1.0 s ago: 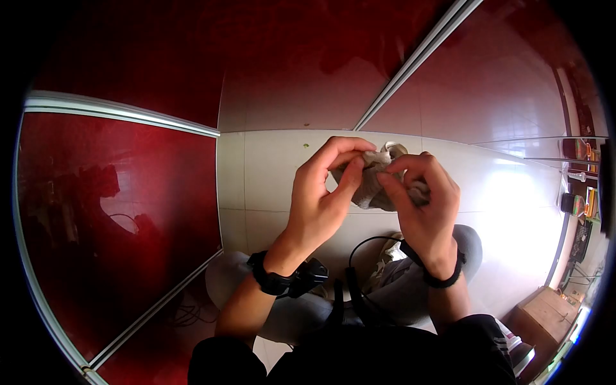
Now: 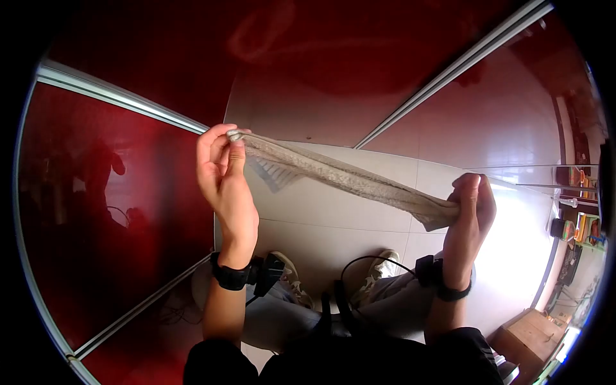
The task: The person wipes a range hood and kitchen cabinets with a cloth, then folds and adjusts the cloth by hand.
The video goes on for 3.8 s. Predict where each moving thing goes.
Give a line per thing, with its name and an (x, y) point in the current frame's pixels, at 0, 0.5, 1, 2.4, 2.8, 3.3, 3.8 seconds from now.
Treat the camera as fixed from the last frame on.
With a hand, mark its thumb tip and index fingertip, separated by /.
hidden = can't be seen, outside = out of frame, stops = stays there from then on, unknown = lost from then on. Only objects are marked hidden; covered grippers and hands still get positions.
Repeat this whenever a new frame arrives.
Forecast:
grey-beige cleaning cloth: (342, 178) (349, 174) (349, 162) (372, 162) (368, 161) (359, 171) (335, 175)
left hand: (236, 138)/(234, 124) (212, 140)/(208, 126) (207, 139)/(202, 122) (374, 189)/(374, 172) (361, 180)/(356, 157) (343, 172)/(332, 137) (280, 162)/(255, 141)
right hand: (470, 174)/(455, 185) (463, 195)/(462, 174) (472, 177)/(471, 160) (391, 191)/(396, 168) (390, 197)/(389, 163) (378, 199)/(388, 175) (396, 194)/(401, 184)

